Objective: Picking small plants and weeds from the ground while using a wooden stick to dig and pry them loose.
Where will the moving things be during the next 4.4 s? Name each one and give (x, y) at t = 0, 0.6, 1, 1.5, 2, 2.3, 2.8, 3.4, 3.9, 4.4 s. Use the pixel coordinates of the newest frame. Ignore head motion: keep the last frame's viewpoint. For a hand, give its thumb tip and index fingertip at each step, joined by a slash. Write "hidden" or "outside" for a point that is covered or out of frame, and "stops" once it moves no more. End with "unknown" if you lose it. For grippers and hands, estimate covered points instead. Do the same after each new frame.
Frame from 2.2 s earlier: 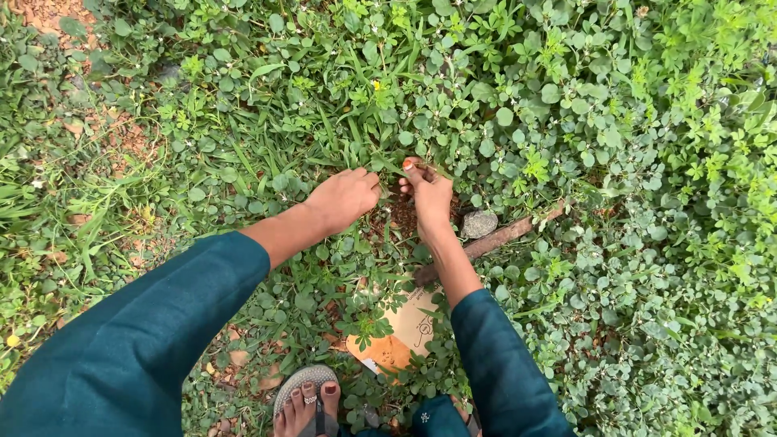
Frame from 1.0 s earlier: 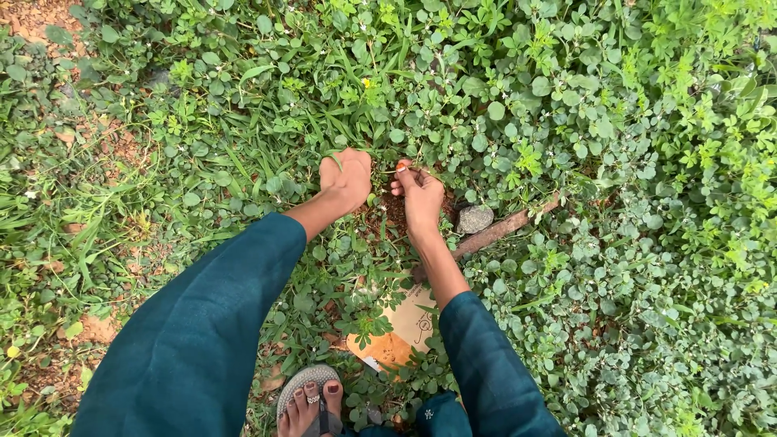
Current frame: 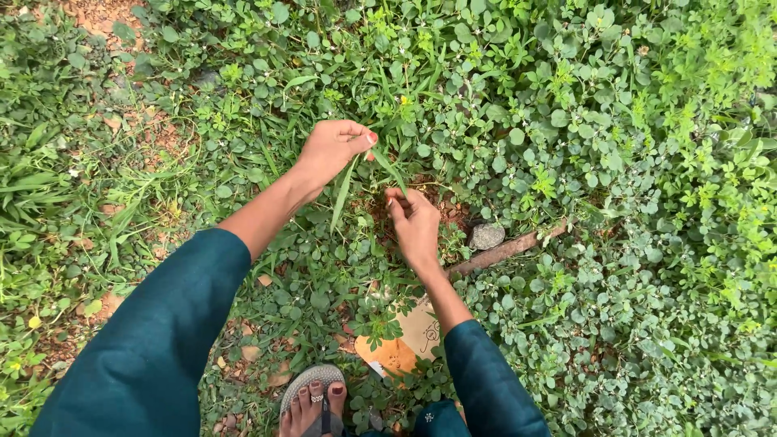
two-bladed grass sprig: (363, 158) (381, 184) hidden hidden hidden hidden hidden hidden hidden hidden
left hand: (372, 139)/(374, 140) (379, 184)/(377, 193) (367, 202)/(374, 199) (378, 210)/(376, 203) (382, 203)/(379, 204) (344, 186)/(342, 186) (374, 197)/(376, 198) (369, 179)/(375, 173) (200, 140)/(185, 124) (202, 153)/(198, 133)
right hand: (392, 201)/(390, 193) (406, 199)/(411, 196) (419, 184)/(416, 190) (417, 188)/(415, 191) (418, 192)/(416, 191) (414, 194)/(412, 192) (420, 193)/(419, 192) (418, 196)/(428, 187) (346, 182)/(356, 153) (371, 188)/(365, 177)

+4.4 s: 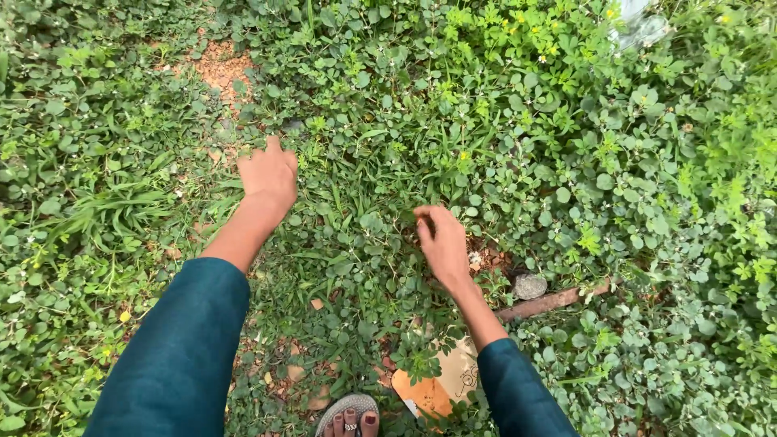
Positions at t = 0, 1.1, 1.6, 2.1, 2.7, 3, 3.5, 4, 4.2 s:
left hand: (280, 177)/(280, 161) (419, 220)/(435, 204) (421, 222)/(437, 211) (442, 221)/(430, 214) (434, 220)/(432, 213) (442, 224)/(432, 216) (437, 223)/(435, 215) (435, 217)/(441, 216) (429, 221)/(436, 222)
right hand: (422, 222)/(418, 212) (457, 229)/(469, 207) (452, 219)/(460, 211) (461, 217)/(467, 216) stops

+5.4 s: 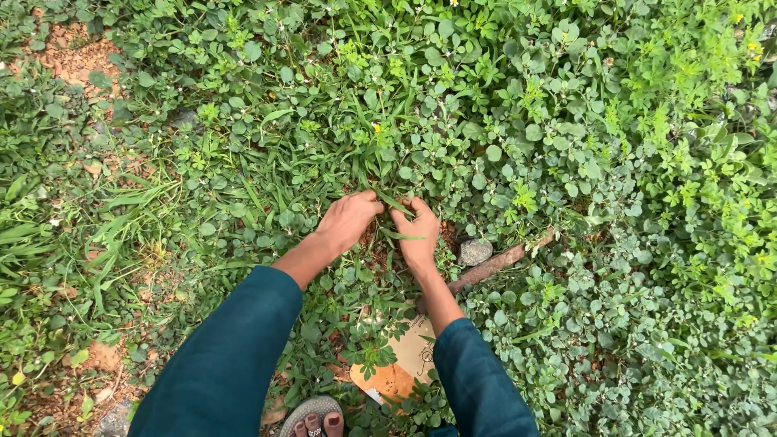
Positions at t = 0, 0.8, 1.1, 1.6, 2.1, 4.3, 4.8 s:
small green grass weed: (388, 204) (392, 206) (394, 203) (284, 167) (137, 200) hidden hidden
left hand: (366, 216)/(380, 211) (365, 214)/(371, 202) (366, 223)/(376, 198) (289, 177)/(292, 173) (139, 215)/(127, 197) (234, 167)/(231, 141) (255, 153)/(255, 129)
right hand: (396, 209)/(398, 203) (397, 209)/(402, 207) (398, 206)/(404, 210) (395, 211)/(399, 196) (319, 199)/(307, 182) unknown

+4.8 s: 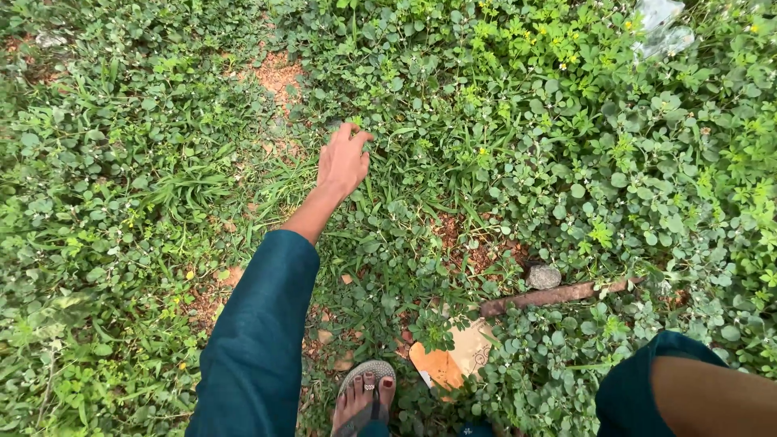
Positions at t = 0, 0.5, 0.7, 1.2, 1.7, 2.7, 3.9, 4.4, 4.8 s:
left hand: (362, 155)/(367, 137) (365, 171)/(375, 151) (371, 180)/(376, 171) (396, 187)/(406, 181) (421, 194)/(422, 190) (400, 222)/(396, 216) (390, 241)/(383, 229) (389, 245)/(363, 224) (390, 232)/(379, 227)

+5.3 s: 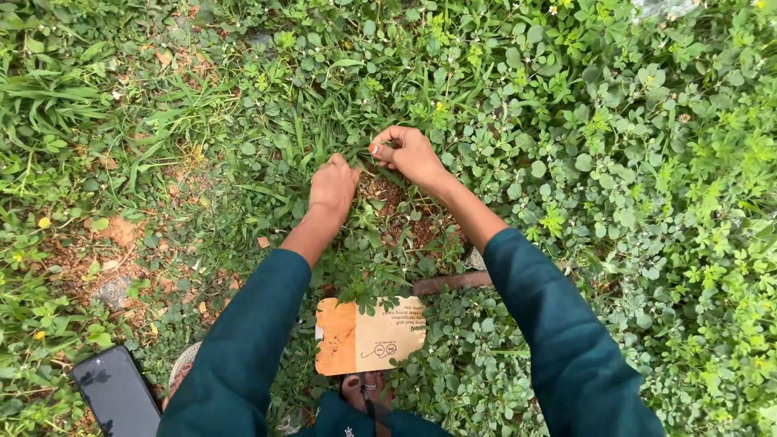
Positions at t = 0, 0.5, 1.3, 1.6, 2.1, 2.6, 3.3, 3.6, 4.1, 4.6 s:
long-bladed grass weed: (361, 168) (356, 170) (348, 163) (352, 145) (238, 112) hidden hidden hidden hidden hidden
left hand: (348, 178)/(341, 177) (325, 189)/(322, 179) (348, 128)/(348, 138) (358, 133)/(353, 129) (240, 96)/(234, 88) (280, 126)/(273, 116) (329, 154)/(330, 154) (348, 171)/(338, 177) (349, 162)/(342, 163) (334, 164)/(338, 168)
right hand: (370, 148)/(373, 149) (382, 155)/(384, 156) (370, 162)/(372, 157) (368, 126)/(358, 125) (325, 116)/(316, 101) (396, 126)/(386, 120) (414, 134)/(404, 127) (407, 137)/(398, 131) (402, 141)/(393, 135) (403, 144)/(394, 137)

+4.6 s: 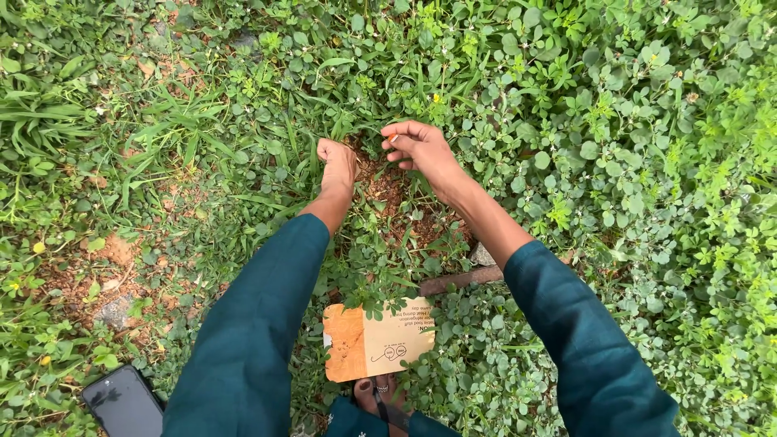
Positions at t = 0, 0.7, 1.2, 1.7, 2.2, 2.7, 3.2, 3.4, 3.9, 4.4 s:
grass tuft with yellowish roots: (339, 136) (325, 139) (290, 130) hidden hidden hidden hidden hidden hidden hidden
grass tuft with pale stems: hidden hidden hidden (334, 121) (328, 118) (325, 113) (302, 115) (248, 93) (171, 61) (189, 77)
left hand: (326, 163)/(330, 166) (327, 152)/(322, 157) (260, 138)/(262, 132) (343, 159)/(350, 150) (326, 151)/(328, 125) (318, 158)/(324, 157) (307, 138)/(320, 132) (255, 105)/(273, 106) (204, 99)/(205, 91) (197, 102)/(198, 67)
right hand: (393, 139)/(383, 132) (398, 147)/(388, 141) (385, 138)/(375, 133) (389, 145)/(379, 139) (388, 149)/(378, 143) (389, 151)/(379, 145) (392, 150)/(380, 143) (389, 149)/(380, 142) (354, 138)/(343, 132) (318, 109)/(315, 107)

